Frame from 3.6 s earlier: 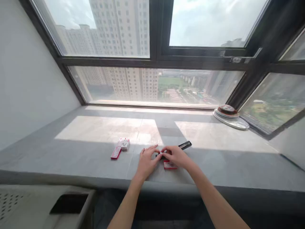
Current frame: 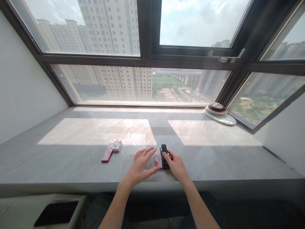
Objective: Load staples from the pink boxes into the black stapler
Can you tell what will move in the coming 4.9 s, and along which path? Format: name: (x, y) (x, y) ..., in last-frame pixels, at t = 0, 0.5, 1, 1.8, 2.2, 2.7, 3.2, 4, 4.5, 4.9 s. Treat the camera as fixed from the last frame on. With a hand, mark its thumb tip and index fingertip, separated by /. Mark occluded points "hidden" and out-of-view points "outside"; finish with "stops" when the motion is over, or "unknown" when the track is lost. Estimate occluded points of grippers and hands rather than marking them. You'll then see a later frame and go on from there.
black stapler: (164, 156) (164, 156) (165, 157) (165, 157) (165, 157) (165, 156) (166, 156) (166, 157) (167, 156) (204, 148)
pink staple box: (107, 155) (110, 156) (145, 163) (159, 160) (159, 160) hidden hidden hidden hidden hidden
pink staple box: (112, 144) (112, 144) (112, 144) (112, 144) (133, 160) (160, 161) (161, 160) (161, 161) (162, 159) (201, 153)
small white patterned box: (117, 146) (117, 146) (117, 146) (117, 146) (117, 146) (117, 146) (117, 146) (139, 146) (158, 148) (196, 142)
left hand: (155, 166)/(157, 150) (108, 164)/(108, 154) (148, 169)/(149, 156) (113, 147)/(114, 139) (130, 168)/(133, 153) (164, 171)/(164, 155) (165, 172)/(163, 155) (140, 143)/(138, 144) (160, 147)/(158, 147) (197, 140)/(190, 140)
right hand: (165, 153)/(164, 151) (165, 154)/(165, 151) (165, 154)/(165, 152) (166, 153)/(166, 152) (166, 154)/(165, 153) (166, 154)/(166, 152) (167, 154)/(166, 153) (163, 170)/(168, 153) (164, 169)/(163, 157) (201, 159)/(199, 155)

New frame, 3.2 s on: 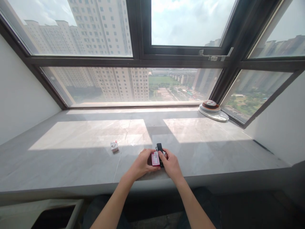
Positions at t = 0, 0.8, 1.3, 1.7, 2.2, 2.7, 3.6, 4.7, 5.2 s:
black stapler: (160, 155) (160, 155) (161, 154) (197, 144) stops
pink staple box: (155, 158) (155, 159) (156, 158) (194, 149) stops
small white patterned box: (114, 146) (134, 146) (153, 147) (189, 139) stops
left hand: (159, 169)/(157, 153) (134, 143)/(133, 144) (154, 146)/(152, 146) (190, 137)/(184, 137) (161, 146)/(159, 149) (166, 189)/(167, 197) unknown
right hand: (161, 152)/(161, 151) (157, 168)/(163, 151) (159, 167)/(158, 156) (194, 155)/(193, 151) (182, 149)/(181, 139) (155, 149)/(157, 140) (156, 151)/(157, 142) stops

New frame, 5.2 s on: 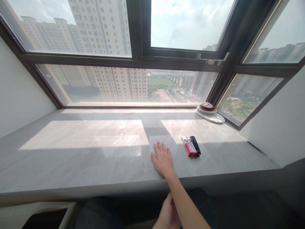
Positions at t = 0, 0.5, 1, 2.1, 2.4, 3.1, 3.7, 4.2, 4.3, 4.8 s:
black stapler: (195, 146) (195, 146) (195, 146) (195, 146) (195, 146) (194, 145) (143, 149) (155, 152) stops
pink staple box: (191, 148) (191, 148) (191, 148) (191, 148) (191, 148) (190, 148) (137, 152) (122, 149) (119, 149) (109, 163)
small white patterned box: (185, 139) (185, 140) (184, 141) (186, 139) (186, 139) (185, 139) (137, 143) (134, 140) stops
left hand: (176, 185)/(184, 192) (164, 213)/(165, 218) (144, 202)/(151, 206) (140, 154)/(137, 144) (140, 154)/(136, 144) (140, 154)/(136, 144) (139, 152)/(137, 149) (125, 150)/(120, 150) (122, 149)/(117, 148) (117, 162)/(112, 158)
right hand: (153, 153)/(155, 144) (174, 139)/(172, 135) (184, 137)/(185, 138) unknown

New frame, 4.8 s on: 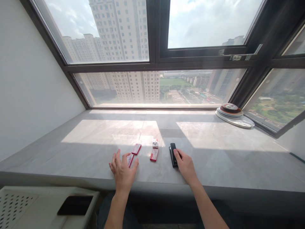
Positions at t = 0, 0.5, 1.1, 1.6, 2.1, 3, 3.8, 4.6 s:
black stapler: (173, 155) (175, 157) (158, 152) (172, 152) (172, 152) (172, 152) (172, 152) (162, 152)
pink staple box: (154, 155) (156, 157) (163, 166) (163, 166) (168, 164) (155, 164) (163, 163) (165, 164)
left hand: (136, 160)/(132, 156) (159, 159)/(156, 155) (160, 168)/(160, 158) (161, 170)/(159, 161) (159, 170)/(157, 162) (157, 169)/(157, 161) (160, 165)/(158, 167) (166, 166)/(162, 161)
right hand: (176, 151)/(174, 151) (176, 153)/(177, 147) (157, 152)/(159, 149) (188, 153)/(186, 159) (176, 159)/(179, 164) (158, 151)/(157, 152) (171, 163)/(175, 170) (160, 154)/(163, 150)

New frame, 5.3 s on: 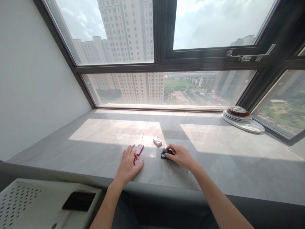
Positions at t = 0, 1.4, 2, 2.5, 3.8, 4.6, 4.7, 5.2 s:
black stapler: (168, 154) (138, 154) (136, 146) (135, 152) (135, 152) (135, 152) (135, 152) (138, 154)
pink staple box: (137, 162) hidden hidden (127, 158) stops
small white patterned box: (157, 141) (132, 148) stops
left hand: (142, 162)/(140, 157) (132, 154)/(136, 148) (138, 154)/(141, 147) (166, 161)/(164, 149) (169, 163)/(164, 149) (169, 170)/(165, 156) (169, 172)/(165, 158) (152, 196)/(159, 184)
right hand: (167, 155)/(169, 153) (137, 156)/(138, 151) (165, 152)/(167, 143) (174, 161)/(177, 150) (173, 162)/(176, 150) (173, 167)/(176, 154) (173, 165)/(176, 154) (135, 151)/(139, 145)

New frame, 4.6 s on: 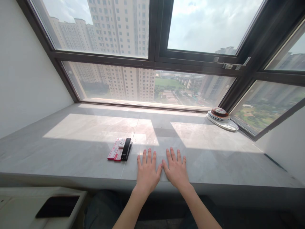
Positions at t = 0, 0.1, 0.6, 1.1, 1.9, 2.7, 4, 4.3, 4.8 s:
black stapler: (126, 149) (126, 149) (130, 151) (157, 152) (166, 149) stops
pink staple box: (118, 155) (118, 155) (118, 155) (118, 155) (137, 161) (163, 162) (164, 165) stops
left hand: (162, 165)/(157, 152) (161, 167)/(158, 154) (146, 190)/(153, 178) (159, 168)/(160, 157) (137, 166)/(139, 160) (157, 165)/(159, 153) (152, 156)/(151, 151) stops
right hand: (165, 162)/(168, 150) (165, 160)/(168, 150) (128, 148)/(131, 142) (155, 152)/(155, 148) (175, 165)/(172, 165) (168, 159)/(167, 159) (159, 154)/(158, 153) (156, 154)/(156, 153) (160, 158)/(160, 157)

